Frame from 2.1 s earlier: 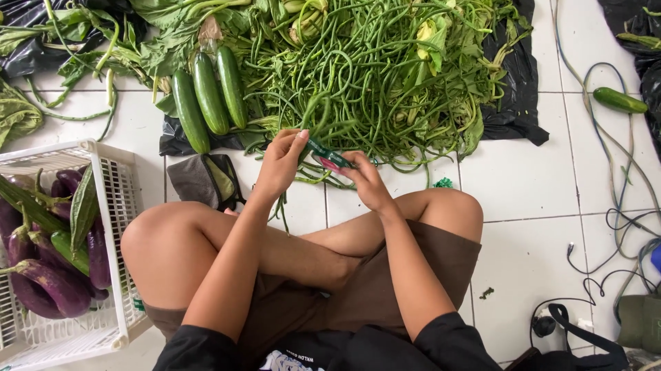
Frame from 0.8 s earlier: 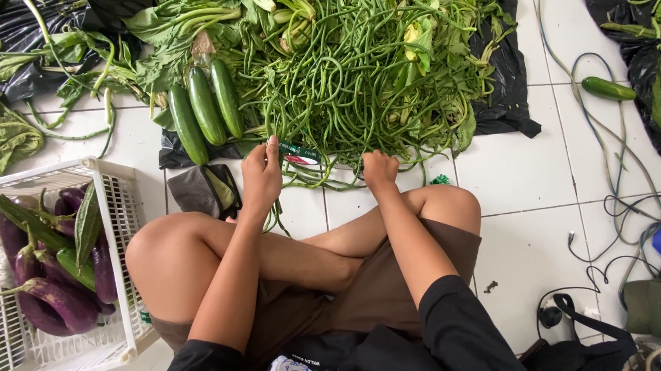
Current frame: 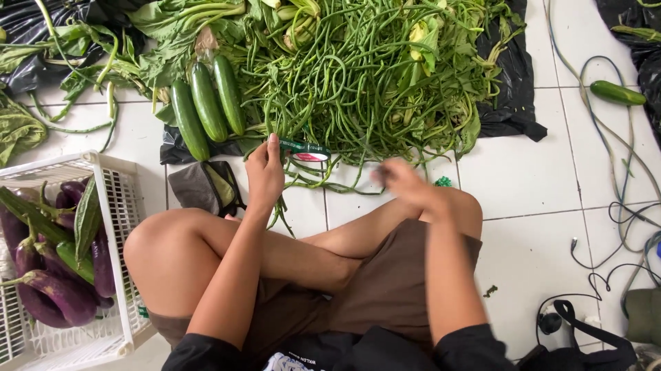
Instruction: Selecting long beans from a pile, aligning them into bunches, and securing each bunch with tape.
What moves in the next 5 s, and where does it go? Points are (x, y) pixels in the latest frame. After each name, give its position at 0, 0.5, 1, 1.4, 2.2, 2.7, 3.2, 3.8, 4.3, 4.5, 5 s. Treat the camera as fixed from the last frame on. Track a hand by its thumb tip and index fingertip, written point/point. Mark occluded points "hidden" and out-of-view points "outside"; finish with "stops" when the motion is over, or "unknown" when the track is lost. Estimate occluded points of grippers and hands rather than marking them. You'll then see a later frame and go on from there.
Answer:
roll of green tape: (309, 153) (320, 154) (328, 159) (332, 166) (339, 172) (339, 193) stops
scissors with black and blue handles: (378, 176) (312, 203) (315, 188) (316, 191) (319, 191) (314, 196) stops
bunch of long beans: (275, 147) (282, 150) (289, 151) (296, 152) (305, 156) (296, 150) (281, 146) (282, 149) (300, 155) (299, 155) (288, 153)
left hand: (270, 138)/(284, 161) (278, 143)/(292, 158) (289, 146)/(301, 161) (297, 150)/(304, 171) (308, 153)/(313, 171) (298, 144)/(305, 162) (296, 145)/(277, 133) (282, 140)/(282, 130) (311, 149)/(319, 151) (308, 148)/(316, 152) (299, 140)/(303, 158)
right hand: (385, 178)/(377, 170) (320, 202)/(308, 224) (324, 187)/(309, 207) (325, 187)/(308, 206) (321, 190)/(307, 206) (309, 192)/(305, 209) (310, 205)/(329, 213) (326, 182)/(319, 188) (306, 183)/(299, 180) (305, 183)/(302, 178) (284, 179)/(277, 173)

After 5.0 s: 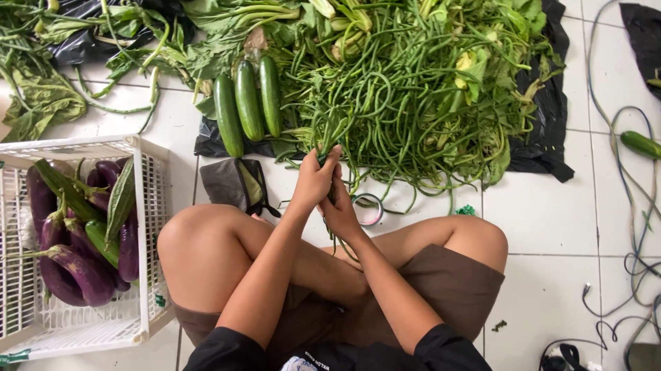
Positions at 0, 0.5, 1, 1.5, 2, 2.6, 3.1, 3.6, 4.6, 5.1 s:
bunch of long beans: (324, 159) (298, 85) (281, 76) stops
small taped bunch of beans: hidden hidden hidden hidden hidden hidden (359, 146) (357, 148) (355, 152) (312, 90)
left hand: (337, 148)/(338, 166) (321, 130)/(285, 116) (330, 132)/(315, 125) (322, 124)/(315, 124) (327, 130)/(319, 131) (332, 131)/(324, 132) (353, 139)/(347, 140) (357, 135)/(347, 152) (352, 143)/(342, 142) (275, 108)/(278, 110)
right hand: (317, 185)/(311, 177) (288, 117)/(303, 90) (304, 134)/(296, 113) (330, 125)/(322, 117) (338, 130)/(346, 132) (335, 137)/(344, 135) (371, 137)/(358, 144) (365, 157)/(363, 141) (350, 159)/(355, 145) (323, 104)/(325, 88)

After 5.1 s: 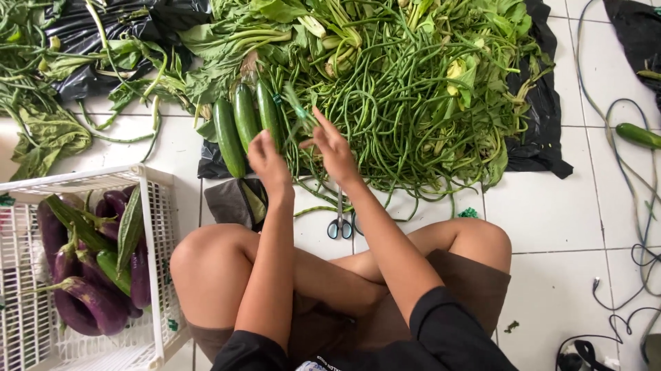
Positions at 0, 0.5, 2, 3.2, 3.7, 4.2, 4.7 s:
small taped bunch of beans: (301, 112) (279, 128) stops
bunch of folded long beans: hidden (298, 161) (279, 112) (286, 142) (349, 162) (351, 171) (355, 150)
left hand: (266, 132)/(269, 133) (285, 133)/(295, 136) (277, 126)/(276, 114) (272, 126)/(278, 120) (353, 173)/(354, 151) (341, 167)/(347, 155) (341, 160)/(337, 178)
right hand: (312, 125)/(313, 109) (331, 151)/(333, 147) (325, 173)/(330, 165) (411, 178)/(404, 177) (352, 173)/(359, 132) (352, 186)/(345, 170) (383, 173)/(377, 160)

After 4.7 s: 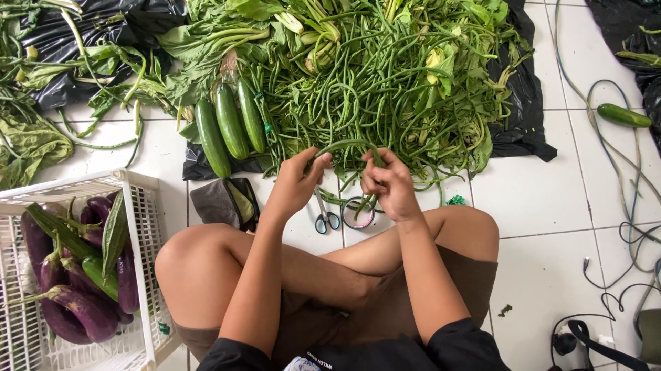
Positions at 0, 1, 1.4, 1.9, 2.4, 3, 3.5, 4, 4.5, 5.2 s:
bunch of folded long beans: (343, 146) (332, 155) (307, 157) (294, 156) (296, 156) (279, 158) (293, 156) (331, 168) (324, 169) (311, 166)
left hand: (329, 156)/(326, 175) (339, 155)/(339, 161) (308, 142)/(314, 147) (296, 142)/(297, 144) (295, 141)/(303, 144) (273, 136)/(282, 138) (292, 142)/(300, 148) (335, 162)/(338, 169) (342, 168)/(331, 163) (326, 159)/(320, 152)
right hand: (372, 168)/(366, 156) (359, 178)/(340, 142) (344, 168)/(338, 183) (329, 199)/(332, 171) (311, 204)/(320, 208) (351, 192)/(340, 171) (363, 156)/(362, 160) (344, 170)/(351, 154) (366, 159)/(364, 151) (341, 177)/(341, 162)

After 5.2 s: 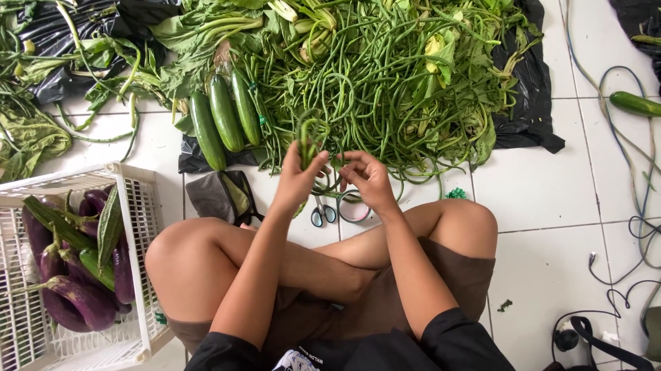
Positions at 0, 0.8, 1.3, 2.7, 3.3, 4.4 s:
roll of green tape: (353, 206) (353, 206) (351, 205) (332, 168) (330, 173) (338, 226)
bunch of folded long beans: (309, 160) (321, 163) (289, 154) (311, 175) (311, 179) (300, 178)
left hand: (324, 153)/(319, 145) (332, 157)/(332, 151) (286, 140)/(292, 136) (328, 164)/(318, 175) (326, 160)/(319, 174) (305, 185)/(301, 162)
right hand: (340, 171)/(340, 155) (344, 161)/(348, 159) (356, 194)/(349, 191) (349, 172)/(348, 159) (335, 181)/(334, 181) (336, 208)/(332, 209)

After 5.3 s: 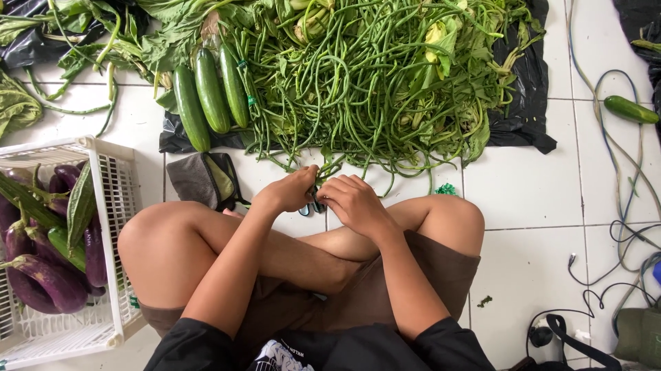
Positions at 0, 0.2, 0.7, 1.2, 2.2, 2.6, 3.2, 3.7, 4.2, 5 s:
roll of green tape: (318, 200) (317, 196) (316, 199) (320, 203) (322, 186) (327, 202) (339, 194) (321, 185) (324, 198) (333, 164)
bunch of folded long beans: (310, 181) (313, 180) (312, 182) (312, 184) (319, 180) (327, 185) (330, 181) (322, 166) (330, 177) (335, 203)
left hand: (310, 200)/(310, 181) (310, 207)/(311, 185) (307, 208)/(306, 194) (315, 203)/(314, 177) (317, 196)/(308, 182) (323, 197)/(323, 174) (330, 193)/(325, 174) (320, 173)/(311, 159) (330, 190)/(327, 177) (340, 207)/(339, 206)
right hand: (320, 198)/(320, 199) (316, 195)/(316, 196) (316, 192)/(314, 194) (318, 176)/(319, 179) (326, 172)/(328, 172) (333, 175)/(330, 168) (351, 159)/(333, 155) (347, 156)/(326, 165) (336, 157)/(324, 175) (348, 129)/(322, 150)

